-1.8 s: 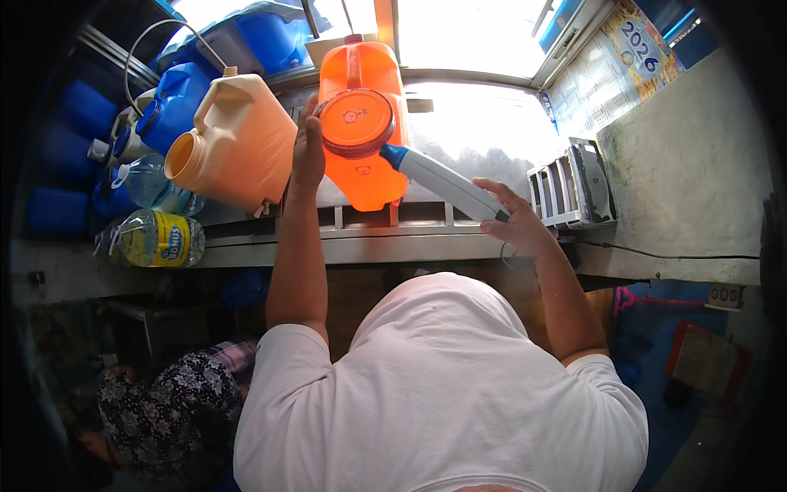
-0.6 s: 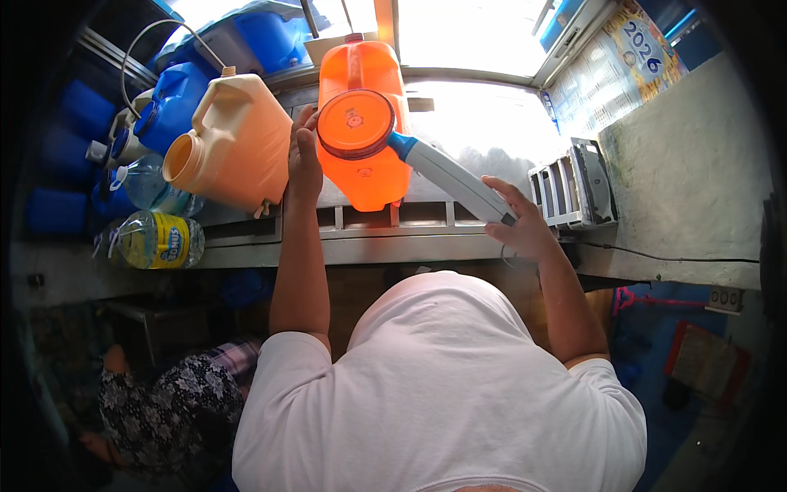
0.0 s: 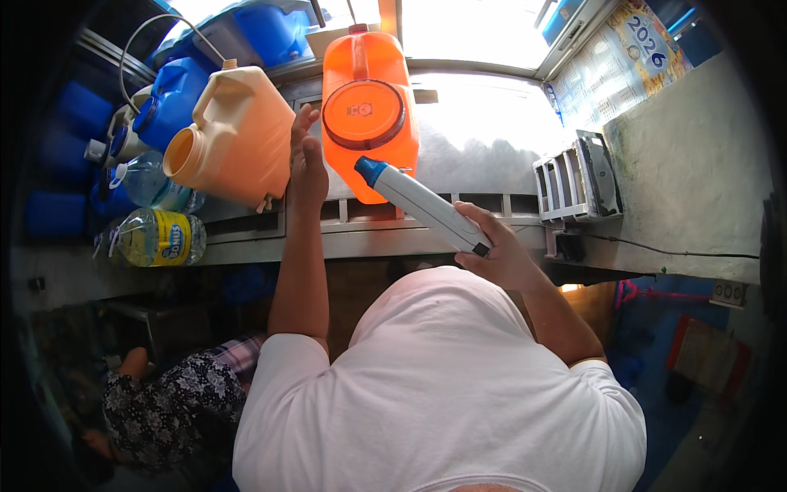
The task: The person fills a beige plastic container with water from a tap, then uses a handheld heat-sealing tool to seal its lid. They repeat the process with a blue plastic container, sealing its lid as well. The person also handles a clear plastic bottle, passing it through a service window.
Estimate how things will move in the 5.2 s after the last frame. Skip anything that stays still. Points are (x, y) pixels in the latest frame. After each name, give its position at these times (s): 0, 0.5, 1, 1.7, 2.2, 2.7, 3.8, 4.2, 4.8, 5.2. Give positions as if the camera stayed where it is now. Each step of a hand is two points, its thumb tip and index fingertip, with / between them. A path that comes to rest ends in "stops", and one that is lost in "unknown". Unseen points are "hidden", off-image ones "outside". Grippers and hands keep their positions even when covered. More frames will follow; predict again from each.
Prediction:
orange plastic water container: (369, 117) (369, 117) (369, 117) (368, 109) (369, 104) (369, 99) (360, 94) (362, 91) (363, 101) (363, 101)
white and blue heat gun: (423, 205) (447, 187) (402, 207) (594, 150) (615, 170) stops
left hand: (309, 137)/(303, 107) (311, 139)/(314, 108) (301, 202)/(311, 138) (387, 157)/(346, 99) (389, 164)/(342, 111) (394, 161)/(342, 114) (396, 162)/(348, 105) (385, 167)/(343, 99) (334, 141)/(285, 111) (343, 136)/(297, 90)
right hand: (460, 263)/(456, 206) (470, 246)/(482, 197) (428, 267)/(439, 213) (593, 180)/(602, 164) (619, 194)/(625, 193) (373, 119)/(376, 87) (371, 110)/(377, 89) (370, 119)/(373, 94) (405, 112)/(411, 104) (406, 100)/(414, 91)

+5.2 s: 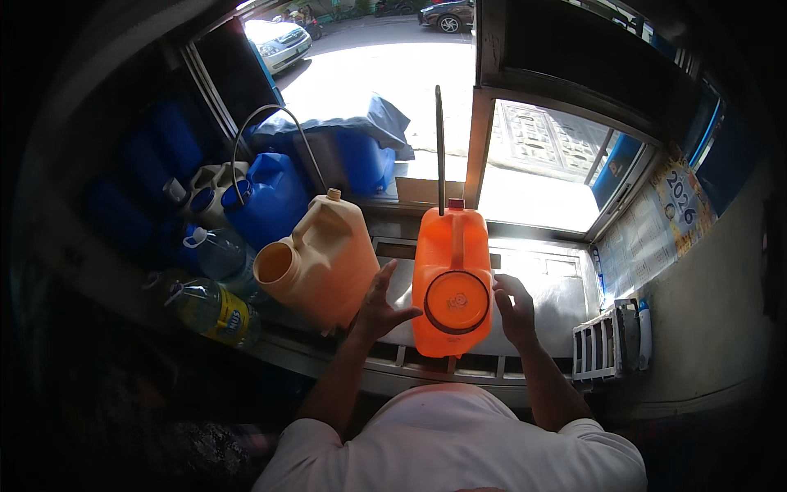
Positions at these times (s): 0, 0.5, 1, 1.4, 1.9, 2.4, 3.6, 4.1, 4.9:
orange plastic water container: (453, 280) (443, 279) (433, 272) (431, 271) (444, 280) (452, 281) (460, 304) (444, 303) (309, 286)
beige plastic water container: (320, 262) (320, 262) (320, 262) (320, 262) (320, 262) (320, 262) (363, 252) (402, 211) (388, 219)
left hand: (432, 309)/(400, 255) (451, 339)/(446, 270) (439, 296)/(451, 272) (443, 296)/(453, 275) (422, 310)/(424, 281) (366, 379)/(362, 372) (346, 278)/(299, 245) (399, 259)/(381, 220) (310, 323)/(306, 319)
right hand: (487, 286)/(492, 275) (463, 290)/(469, 271) (439, 334)/(441, 278) (437, 324)/(444, 275) (448, 255)/(474, 229) (456, 241)/(483, 225) (471, 287)/(459, 261) (467, 301)/(456, 280) (309, 261)/(320, 252)

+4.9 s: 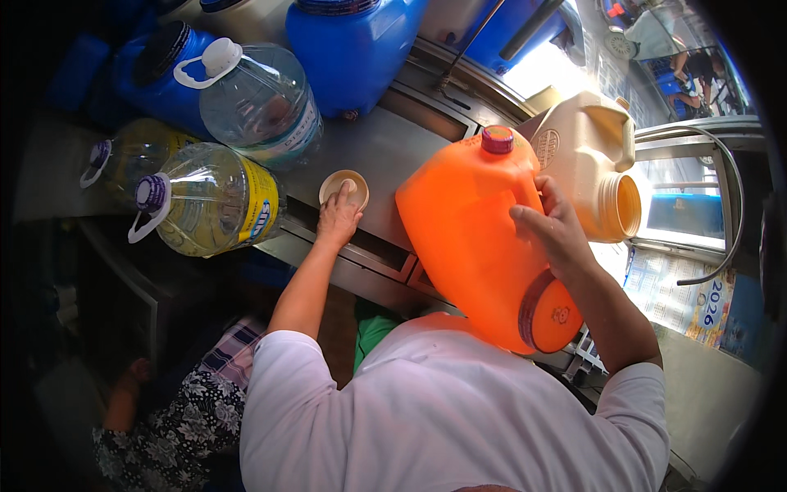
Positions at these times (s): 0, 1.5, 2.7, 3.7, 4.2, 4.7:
orange plastic water container: (486, 240) (376, 130) (379, 139) stops
beige plastic water container: (588, 166) (588, 166) (606, 188) (604, 242) (599, 232) (597, 231)
large round beige lid: (343, 192) (345, 291) (555, 272) hidden hidden (571, 278)
left hand: (360, 218)/(354, 209) (350, 314)/(338, 308) (609, 235)/(606, 154) (602, 332)/(597, 257) (597, 325)/(598, 250) (595, 313)/(592, 239)
right hand: (514, 207)/(517, 189) (403, 75)/(424, 70) (559, 269)/(560, 264) (564, 181)/(556, 185) (572, 167)/(555, 169) (608, 220)/(593, 205)

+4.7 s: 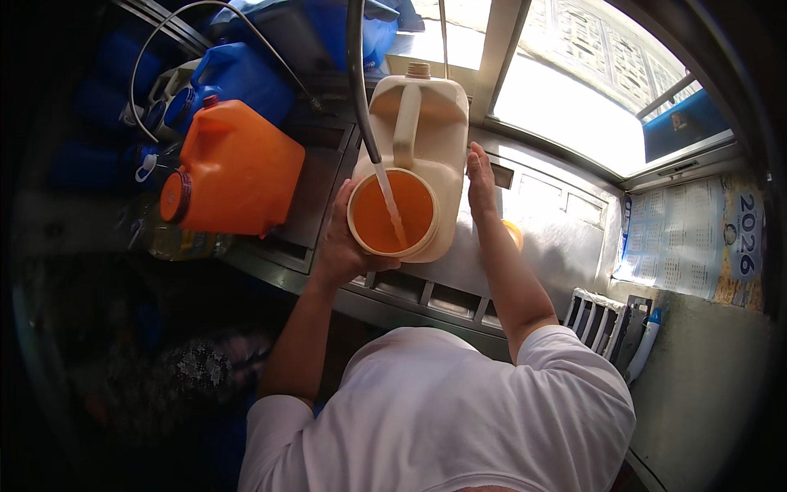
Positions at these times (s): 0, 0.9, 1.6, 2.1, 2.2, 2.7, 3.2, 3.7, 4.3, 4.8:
beige plastic water container: (411, 169) (420, 182) stops
small beige screw cap: hidden (505, 233) (505, 233) (504, 232) (500, 236) (486, 244) (477, 284) (409, 307) (310, 153) (425, 67)
left hand: (399, 269)/(356, 180) (414, 252)/(391, 175) (469, 296)/(471, 272) (500, 239)/(510, 230) (495, 242)/(504, 233) (483, 250)/(490, 240) (478, 290)/(482, 278) (411, 314)/(414, 302) (312, 154)/(306, 147) (425, 57)/(420, 51)
right hand: (472, 151)/(471, 144) (452, 294)/(463, 283) (594, 372)/(598, 365) (589, 372)/(592, 365) (588, 372)/(589, 365) (576, 380)/(592, 376) (575, 370)/(588, 364) (581, 372)/(592, 364) (585, 368)/(591, 364) (588, 379)/(592, 378)

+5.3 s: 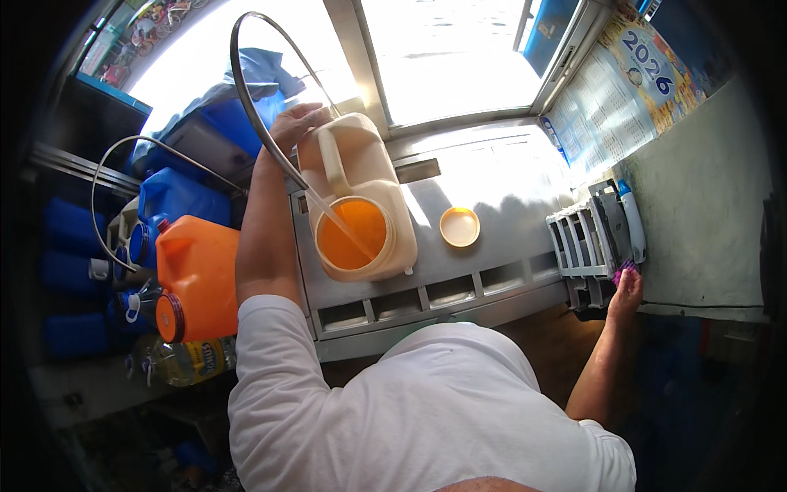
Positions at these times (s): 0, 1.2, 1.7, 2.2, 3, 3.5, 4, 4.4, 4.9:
white and blue heat gun: (632, 221) (632, 221) (632, 221) (632, 221) (616, 194) (406, 122) (393, 114) (394, 110) (391, 106)
purple plastic shrink seal: (623, 272) (311, 103) (315, 109) (321, 115) stops
left hand: (320, 110)/(322, 108) (312, 103)/(316, 106) (304, 101)/(310, 98) (318, 112)/(316, 110) (328, 114)/(325, 109) stops
right hand: (626, 271)/(627, 270) (324, 92)/(326, 96) (322, 110)/(326, 107) (546, 129)/(555, 110) (611, 215)/(616, 213) (460, 122)/(429, 119) (443, 107)/(425, 106) (430, 112)/(427, 104) (425, 110)/(425, 99)

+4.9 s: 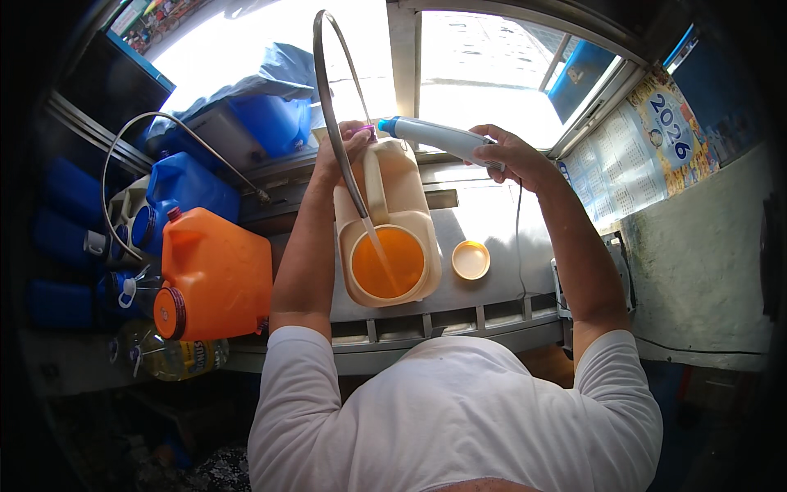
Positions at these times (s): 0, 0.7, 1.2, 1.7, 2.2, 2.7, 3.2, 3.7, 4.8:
white and blue heat gun: (441, 140) (442, 136) (439, 134) (437, 133) (433, 128) (431, 128) (424, 128) (433, 128) (636, 276)
left hand: (363, 133)/(366, 127) (352, 132)/(350, 117) (349, 139)/(345, 116) (352, 139)/(350, 118) (351, 140)/(348, 117) (353, 140)/(351, 119) (351, 139)/(350, 121) (364, 127)/(361, 119) (364, 132)/(358, 124)
right hand: (473, 151)/(469, 137) (472, 150)/(468, 131) (471, 148)/(466, 125) (470, 146)/(467, 121) (470, 141)/(463, 116) (469, 140)/(462, 116) (465, 141)/(458, 115) (476, 147)/(469, 126) (642, 298)/(639, 292)

